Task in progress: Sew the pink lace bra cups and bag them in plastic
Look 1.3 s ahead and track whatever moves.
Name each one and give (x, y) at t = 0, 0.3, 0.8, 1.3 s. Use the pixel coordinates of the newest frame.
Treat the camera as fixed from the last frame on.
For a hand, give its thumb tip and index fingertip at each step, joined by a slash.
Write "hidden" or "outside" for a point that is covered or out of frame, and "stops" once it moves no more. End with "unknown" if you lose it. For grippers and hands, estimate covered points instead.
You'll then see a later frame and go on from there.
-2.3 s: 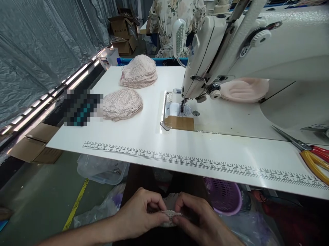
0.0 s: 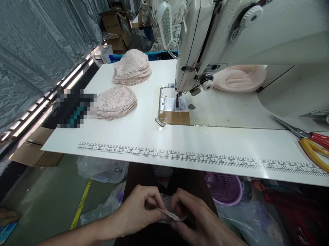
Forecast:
left hand: (168, 215)/(161, 213) (170, 222)/(166, 212) (169, 219)/(169, 215) (172, 220)/(166, 216)
right hand: (179, 222)/(177, 220) (172, 213)/(175, 220) (171, 210)/(175, 220) (173, 214)/(174, 219)

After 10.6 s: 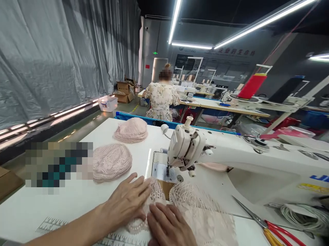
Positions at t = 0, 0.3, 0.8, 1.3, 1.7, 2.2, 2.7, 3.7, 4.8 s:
pink lace cup piece: (144, 205) (136, 199) (136, 191) (136, 183) stops
pink lace cup piece: (203, 212) (204, 205) (194, 196) (207, 200) (196, 208) stops
sheer mesh lining piece: hidden hidden hidden hidden (232, 186) outside outside outside hidden
left hand: (144, 209)/(149, 187) (148, 197)/(158, 192) unknown
right hand: (151, 232)/(147, 218) (177, 209)/(171, 197) (205, 160)/(202, 161) (213, 161)/(213, 156) (275, 194)/(264, 199) (313, 223)/(305, 234) outside outside (213, 175)/(207, 169)

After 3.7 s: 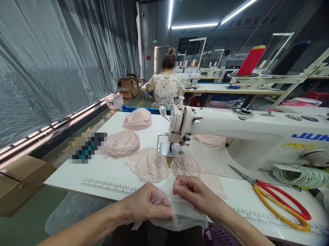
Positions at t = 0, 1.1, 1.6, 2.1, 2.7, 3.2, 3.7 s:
sheer mesh lining piece: (175, 212) hidden hidden (219, 236) outside outside (194, 194)
right hand: (174, 188)/(180, 198) (211, 149)/(206, 145) (267, 188)/(252, 176) outside/(240, 201) (198, 223)/(201, 233) (188, 207)/(193, 222) (207, 184)/(213, 196)

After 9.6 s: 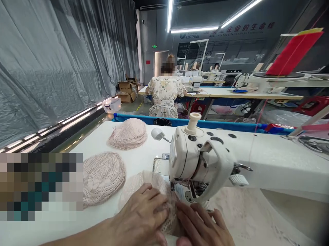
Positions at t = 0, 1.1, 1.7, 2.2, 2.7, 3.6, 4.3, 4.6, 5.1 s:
pink lace cup piece: (147, 195) (146, 198) (146, 197) (147, 188) (147, 187) (151, 225) (161, 245) (153, 239) (161, 236)
left hand: outside/(166, 217) (173, 216)/(168, 227) outside/(178, 215) (176, 216)/(174, 203) (181, 226)/(173, 210) outside/(178, 245) (165, 212)/(165, 218) (164, 206)/(168, 207) (169, 202)/(169, 207)
right hand: (178, 239)/(175, 210) (186, 226)/(179, 227) (184, 239)/(178, 220) (180, 218)/(175, 194) (180, 231)/(176, 204) (184, 224)/(181, 229) (192, 214)/(186, 223) (185, 230)/(174, 221) (175, 244)/(174, 218)

